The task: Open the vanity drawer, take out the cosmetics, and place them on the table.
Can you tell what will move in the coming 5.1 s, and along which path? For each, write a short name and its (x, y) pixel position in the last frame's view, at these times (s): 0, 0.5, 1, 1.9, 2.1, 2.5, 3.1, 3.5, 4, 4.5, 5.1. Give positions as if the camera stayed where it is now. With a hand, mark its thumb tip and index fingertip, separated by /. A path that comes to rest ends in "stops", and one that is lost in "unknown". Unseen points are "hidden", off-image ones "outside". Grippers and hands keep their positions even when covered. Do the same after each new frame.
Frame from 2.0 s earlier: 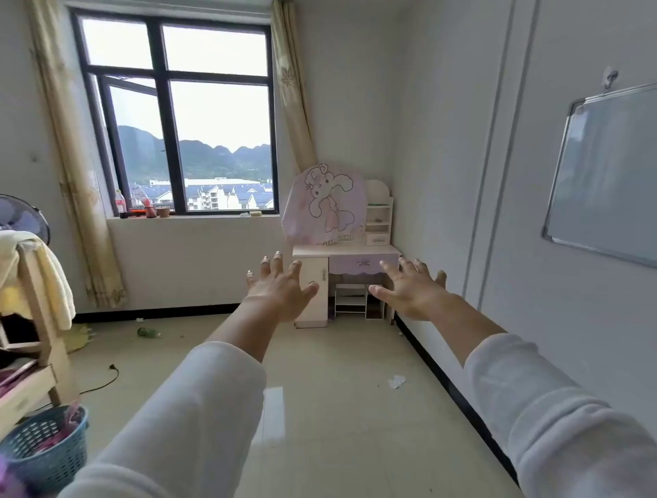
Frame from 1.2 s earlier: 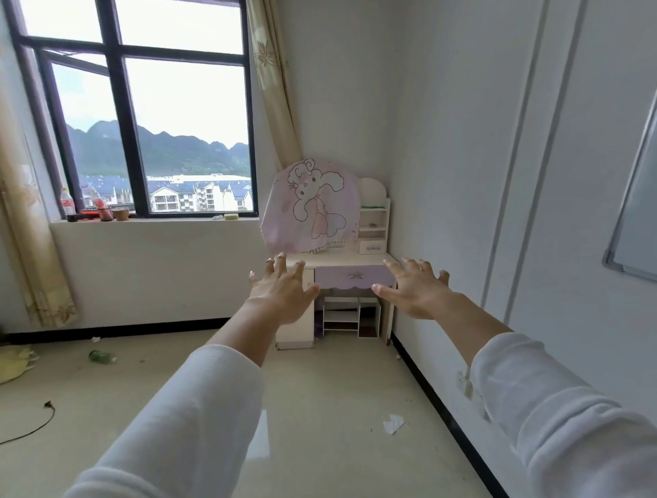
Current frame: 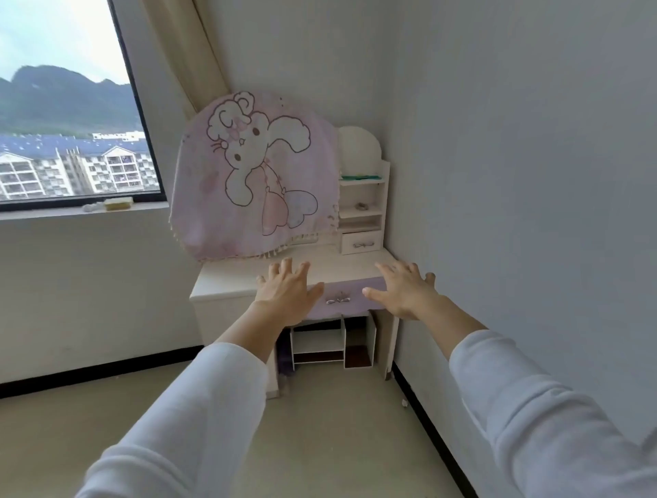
navy lipstick tube: hidden hidden hidden (309, 246) (309, 246) (309, 246) (309, 246) (301, 264) (294, 276) (293, 275) (289, 258)
clear square eyeshadow palette: hidden hidden hidden (310, 306) (310, 306) (310, 306) (310, 306) (310, 306) (306, 312) (307, 311) (299, 294)
left hand: (322, 282)/(307, 262) (330, 260)/(320, 253) (320, 272)/(314, 268) (320, 301)/(321, 293) (322, 318)/(323, 308) (323, 316)/(323, 308) (322, 305)/(323, 304) (298, 303)/(295, 304) (300, 312)/(297, 314) (303, 306)/(299, 307) (295, 290)/(289, 288)
right hand: (365, 286)/(379, 259) (356, 268)/(362, 254) (339, 276)/(344, 269) (350, 299)/(342, 290) (356, 313)/(346, 304) (359, 314)/(348, 306) (349, 300)/(347, 300) (320, 298)/(318, 299) (310, 314)/(307, 309) (311, 314)/(302, 308) (307, 298)/(307, 299)

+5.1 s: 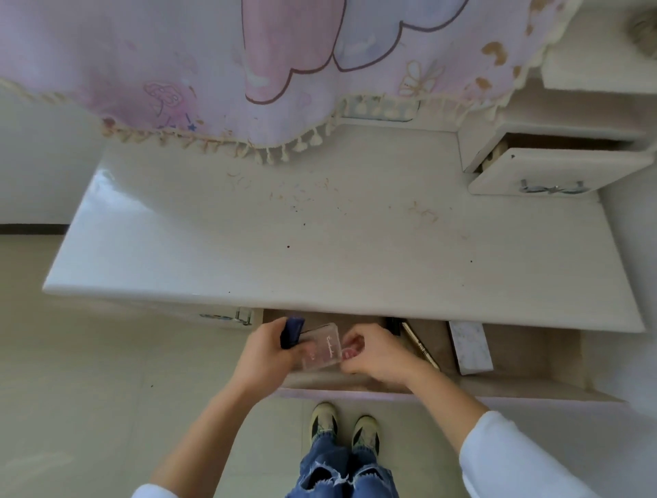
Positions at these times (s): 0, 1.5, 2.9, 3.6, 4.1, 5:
navy lipstick tube: (292, 332) (321, 251) (317, 260) stops
clear square eyeshadow palette: (320, 347) (367, 263) stops
small round red blush pot: (350, 351) (416, 265) stops
foundation bottle with black cap: (393, 327) (393, 327) (482, 273) (474, 265) stops
gold mascara tube: (420, 346) (420, 346) (506, 275) (504, 272) stops
silver rectangular powder compact: (470, 347) (470, 347) (470, 347) (470, 347) (473, 348) (502, 364)
left hand: (310, 343)/(294, 349) (335, 258)/(318, 237) (497, 276)/(478, 273) (477, 263)/(458, 266) (444, 320)/(417, 299) (438, 320)/(416, 281)
right hand: (340, 369)/(342, 347) (432, 280)/(439, 259) (497, 279)/(501, 277) (495, 270)/(508, 273) (496, 358)/(496, 357) (528, 394)/(518, 366)

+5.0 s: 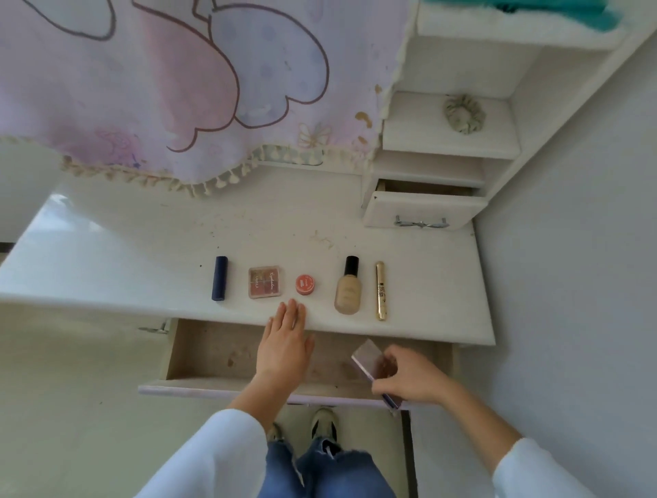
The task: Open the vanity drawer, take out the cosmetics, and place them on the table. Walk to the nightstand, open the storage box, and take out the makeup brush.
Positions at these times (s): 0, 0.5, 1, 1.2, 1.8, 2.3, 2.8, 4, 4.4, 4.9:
lilac-fronted vanity drawer: (313, 367) (313, 367) (313, 367) (313, 367) (309, 363) (313, 345) (316, 336) hidden hidden hidden
silver rectangular powder compact: (376, 372) (419, 295) (417, 293) (419, 296) (419, 296) (419, 296) (419, 296) hidden hidden hidden
left hand: (312, 330)/(299, 297) (318, 340)/(297, 300) (327, 343)/(305, 302) (313, 381)/(296, 360) (296, 399)/(289, 398) (291, 370)/(285, 318) (290, 359)/(288, 329) unknown
right hand: (371, 392)/(377, 370) (401, 302)/(430, 296) (395, 309)/(421, 289) (357, 384)/(371, 351) (353, 419)/(366, 362) (360, 382)/(370, 333) (365, 355)/(370, 340) unknown

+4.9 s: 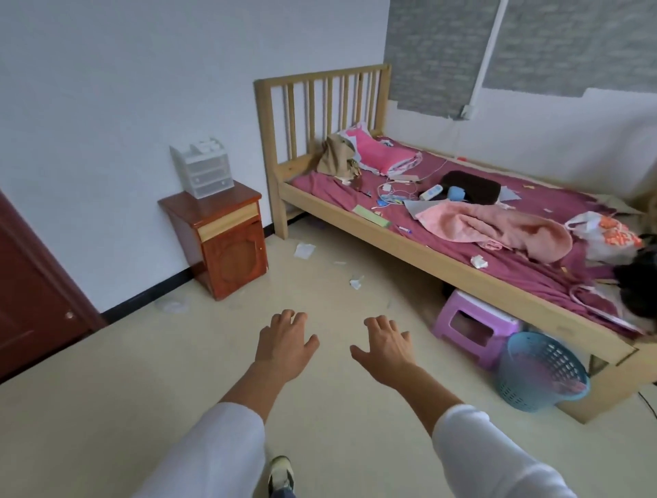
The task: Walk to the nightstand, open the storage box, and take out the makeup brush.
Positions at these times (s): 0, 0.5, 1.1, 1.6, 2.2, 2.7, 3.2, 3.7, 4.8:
clear plastic storage box drawer: (210, 178) (210, 178) (210, 178) (210, 178) (210, 169) (212, 162) (210, 158) (208, 149) (208, 149)
left hand: (314, 332)/(304, 317) (249, 208)/(245, 205) (221, 165)/(216, 161) (198, 157)/(197, 151) (193, 155)/(194, 149) (191, 147)/(195, 152) (195, 155)/(195, 150) (208, 163)/(211, 161) (205, 169)/(205, 170)
right hand: (351, 343)/(365, 324) (273, 216)/(285, 208) (238, 166)/(244, 161) (214, 162)/(220, 160) (207, 162)/(206, 162) (213, 164)/(212, 164) (218, 169)/(217, 167) stops

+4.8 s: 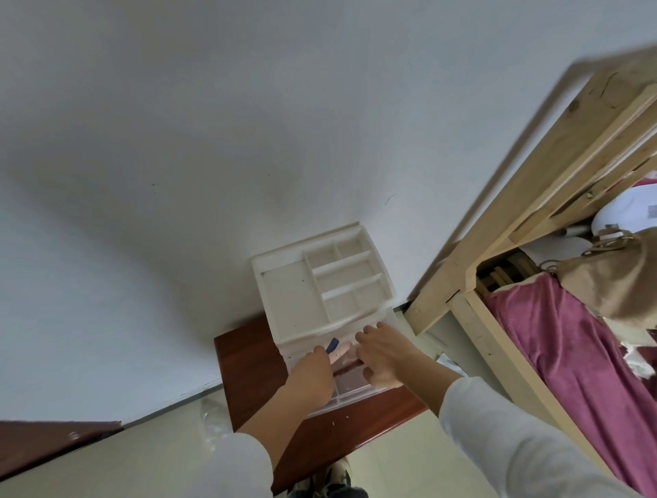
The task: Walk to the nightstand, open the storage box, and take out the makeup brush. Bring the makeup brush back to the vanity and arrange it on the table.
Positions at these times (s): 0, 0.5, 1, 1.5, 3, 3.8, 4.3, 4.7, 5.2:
clear plastic storage box drawer: (347, 372) (347, 375) (346, 346) (334, 354) hidden hidden hidden hidden hidden
pale pink makeup pen: (340, 352) (342, 388) (332, 346) (354, 353) hidden hidden hidden hidden hidden
brown makeup pen with silver cap: (349, 367) (395, 370) (366, 316) (411, 362) hidden hidden hidden hidden hidden
left hand: (324, 366)/(324, 349) (346, 397)/(340, 402) (328, 353)/(319, 359) (353, 359)/(343, 361) unknown
right hand: (359, 363)/(365, 353) (397, 390)/(397, 408) (372, 335)/(370, 345) (422, 372)/(416, 385) unknown

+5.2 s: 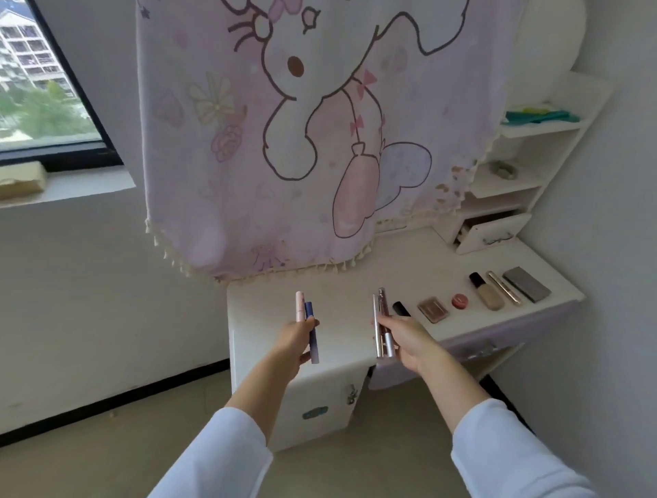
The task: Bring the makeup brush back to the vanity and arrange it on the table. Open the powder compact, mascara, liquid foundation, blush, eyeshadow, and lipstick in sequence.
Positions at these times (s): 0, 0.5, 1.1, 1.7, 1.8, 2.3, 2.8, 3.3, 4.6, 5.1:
silver rectangular powder compact: (527, 284) (527, 284) (527, 284) (527, 284) (527, 284) (527, 284) (527, 284) (513, 278) (531, 275) (527, 270)
pale pink makeup pen: (300, 313) (325, 315) (335, 313) (309, 320) (307, 322) (310, 320) (303, 323) stops
blue makeup pen: (311, 332) (320, 320) (329, 309) (330, 322) stops
slim silver makeup pen: (377, 325) (362, 324) (357, 328) (359, 320) stops
brown makeup pen with silver cap: (386, 322) (369, 320) (355, 313) (374, 323) (373, 325) (374, 323) (369, 329) stops
left hand: (313, 321)/(316, 325) (326, 313)/(337, 306) (333, 308)/(325, 304) (315, 309)/(303, 309) (314, 313)/(301, 314) (317, 316)/(304, 319) (393, 275)/(382, 273) (503, 268)/(493, 265) (525, 262)/(517, 273) (532, 249)/(528, 251)
right hand: (375, 315)/(370, 321) (354, 314)/(359, 319) (346, 315)/(356, 317) (363, 306)/(377, 319) (363, 304)/(376, 317) (368, 303)/(380, 314) (423, 281)/(433, 280) (520, 271)/(521, 269) (553, 267)/(546, 265) (550, 255)/(547, 257)

